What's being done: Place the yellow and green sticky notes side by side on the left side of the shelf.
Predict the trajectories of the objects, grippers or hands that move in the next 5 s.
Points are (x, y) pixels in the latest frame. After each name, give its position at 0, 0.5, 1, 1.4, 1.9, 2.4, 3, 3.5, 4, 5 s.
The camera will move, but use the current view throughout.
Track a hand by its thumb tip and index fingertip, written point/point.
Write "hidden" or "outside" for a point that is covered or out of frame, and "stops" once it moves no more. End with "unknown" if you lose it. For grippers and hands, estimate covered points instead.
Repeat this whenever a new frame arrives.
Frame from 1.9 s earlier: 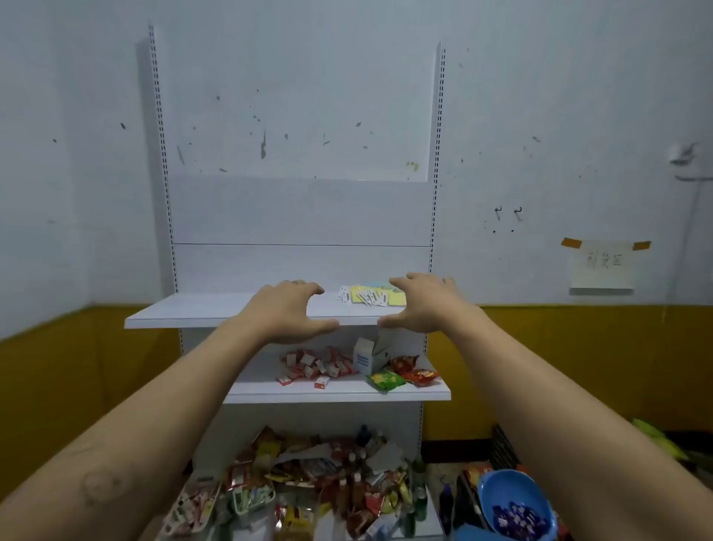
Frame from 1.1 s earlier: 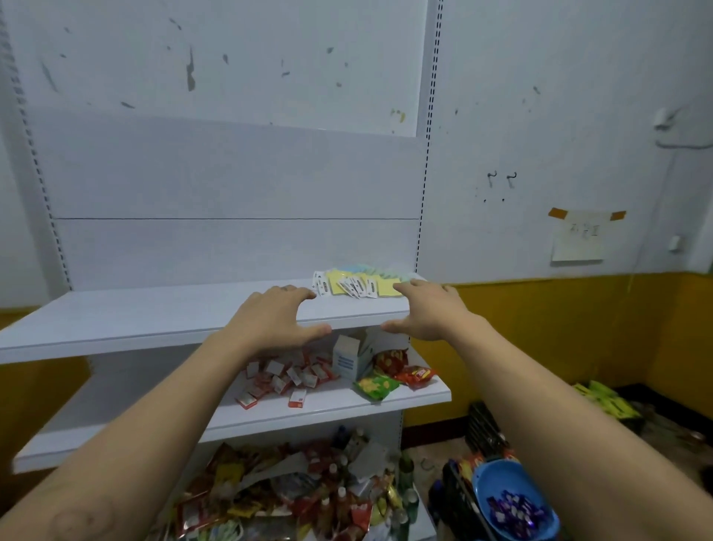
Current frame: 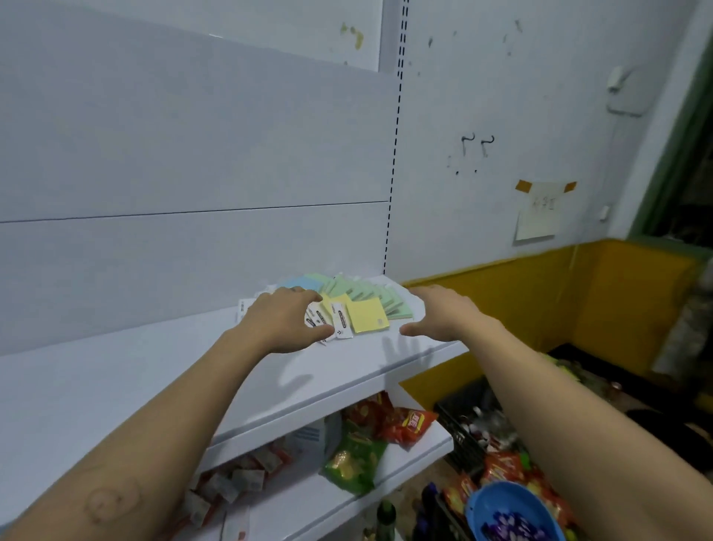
yellow sticky note pack: (362, 317) (362, 317) (370, 315) (370, 301) (359, 243) (361, 264) (367, 272) (353, 242) (243, 240) hidden
green sticky note pack: hidden hidden hidden hidden (391, 302) (391, 302) (401, 287) (400, 231) (308, 233) outside
left hand: (332, 324)/(323, 293) (369, 316)/(364, 291) (370, 324)/(365, 294) (363, 293)/(358, 271) (357, 255)/(348, 255) (356, 271)/(348, 272) (360, 281)/(355, 283) (343, 252)/(338, 249) (231, 261)/(225, 251) unknown
right hand: (397, 328)/(407, 286) (407, 319)/(417, 286) (381, 304)/(376, 278) (378, 297)/(381, 290) (372, 258)/(373, 260) (398, 288)/(404, 292) (407, 286)/(409, 288) (411, 242)/(413, 240) (319, 248)/(321, 241) outside

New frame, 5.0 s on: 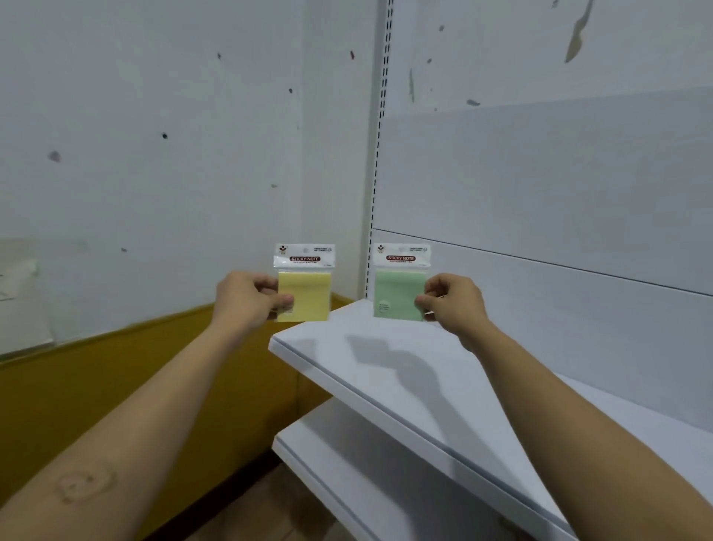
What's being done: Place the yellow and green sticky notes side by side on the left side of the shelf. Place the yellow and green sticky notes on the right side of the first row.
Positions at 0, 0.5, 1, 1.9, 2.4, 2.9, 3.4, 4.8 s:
yellow sticky note pack: (304, 284) (317, 278) (363, 286) (384, 295) stops
green sticky note pack: (400, 283) (381, 278) (415, 287) (405, 296) stops
left hand: (292, 300)/(287, 290) (308, 290)/(303, 282) (353, 292)/(353, 287) (373, 291)/(373, 290) (372, 303)/(372, 293) (372, 297)/(367, 284) (385, 258)/(387, 240) (537, 349)/(562, 311)
right hand: (422, 304)/(424, 296) (400, 294)/(399, 287) (425, 301)/(425, 296) (412, 313)/(412, 311) (415, 314)/(415, 316) (410, 309)/(422, 311) (411, 259)/(434, 239) (629, 373)/outside

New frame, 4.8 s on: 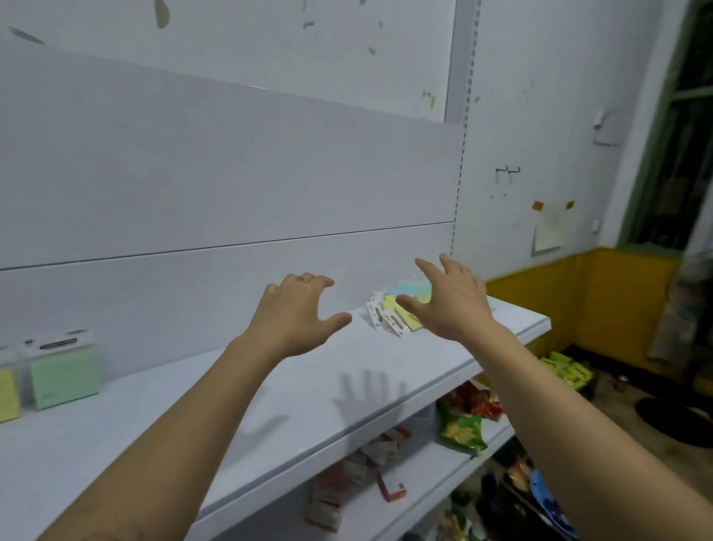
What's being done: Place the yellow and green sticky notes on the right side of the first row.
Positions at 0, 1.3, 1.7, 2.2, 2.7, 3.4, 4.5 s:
yellow sticky note pack: hidden (447, 310) (447, 310) (447, 310) (455, 307) (471, 301) (475, 292)
green sticky note pack: hidden hidden hidden (473, 302) (473, 302) (492, 298) (498, 287)
left hand: (350, 310)/(334, 274) (450, 291)/(438, 272) (453, 297)/(442, 281) (459, 308)/(437, 294) (457, 308)/(450, 289) (481, 299)/(455, 295) (475, 298)/(471, 294)
right hand: (398, 291)/(419, 253) (500, 290)/(514, 266) (494, 294)/(503, 275) (484, 296)/(484, 287) (481, 303)/(481, 300) (493, 298)/(493, 288) (503, 293)/(501, 290)

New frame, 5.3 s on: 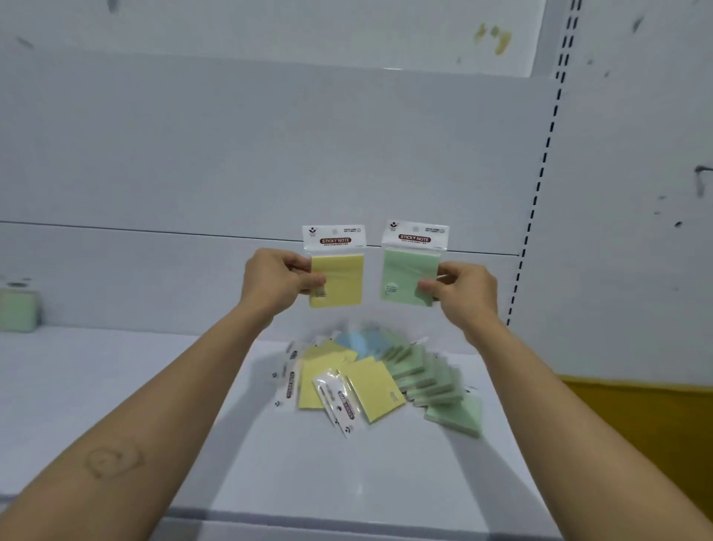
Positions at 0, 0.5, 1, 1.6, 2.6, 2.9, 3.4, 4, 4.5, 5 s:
yellow sticky note pack: (335, 269) (143, 267) outside outside outside outside outside outside outside outside
green sticky note pack: (411, 265) (253, 260) (63, 263) outside outside outside outside stops
left hand: (321, 285)/(315, 274) (129, 284)/(118, 273) outside outside outside outside outside outside outside outside
right hand: (419, 283)/(423, 273) (262, 280)/(264, 269) (83, 281)/(80, 273) outside outside/(4, 290) outside/(7, 304) (7, 316)/(16, 308) (6, 316)/(24, 310) outside/(5, 253) outside/(14, 194)

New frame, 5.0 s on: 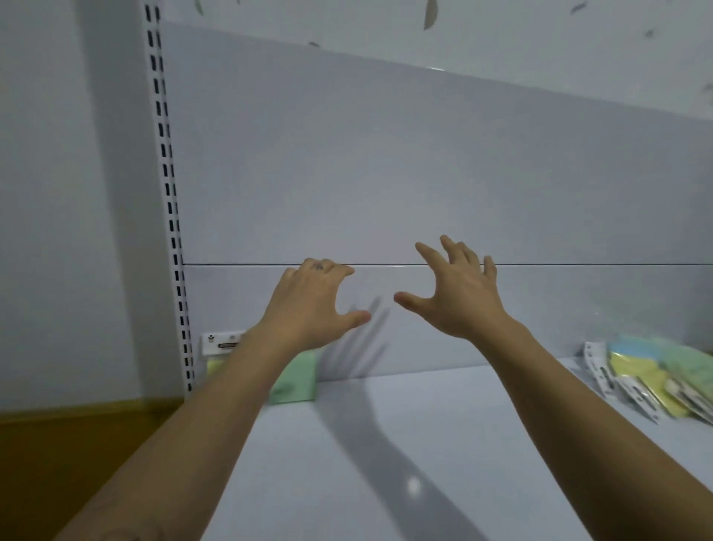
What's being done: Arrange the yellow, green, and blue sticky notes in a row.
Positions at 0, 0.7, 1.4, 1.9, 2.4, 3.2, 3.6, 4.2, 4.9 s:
yellow sticky note pack: hidden hidden hidden (669, 394) (669, 394) (669, 394) (669, 394) (671, 394) (684, 384)
left hand: (371, 307)/(353, 261) (590, 328)/(560, 276) outside outside (699, 363)/(671, 331) (660, 366)/(636, 342) (659, 379)/(637, 358) (660, 377)/(632, 370) (668, 389)/(646, 363)
right hand: (396, 289)/(420, 236) (614, 319)/(639, 271) outside outside outside (664, 346)/(651, 329) (645, 354)/(630, 338) (650, 359)/(666, 352) (652, 343)/(672, 342)

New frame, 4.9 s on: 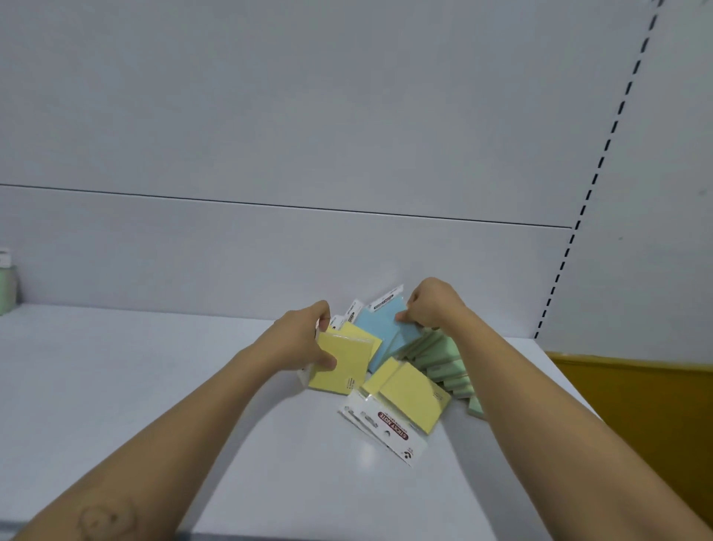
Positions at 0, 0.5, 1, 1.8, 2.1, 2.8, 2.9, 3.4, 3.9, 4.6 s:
yellow sticky note pack: (339, 363) (364, 333) (368, 352) (361, 305) (298, 272) outside outside outside outside outside
blue sticky note pack: (384, 319) (425, 295) (433, 326) (426, 286) (374, 264) (117, 263) (63, 264) outside outside (29, 279)
left hand: (333, 367)/(321, 332) (368, 324)/(380, 292) (375, 343)/(332, 320) (352, 304)/(341, 300) (286, 271)/(278, 269) outside outside outside outside outside
right hand: (392, 315)/(417, 318) (436, 300)/(447, 301) (445, 333)/(456, 330) (439, 298)/(447, 293) (389, 275)/(396, 269) (147, 278)/(154, 269) (96, 281)/(107, 270) outside outside (55, 293)/(55, 290)

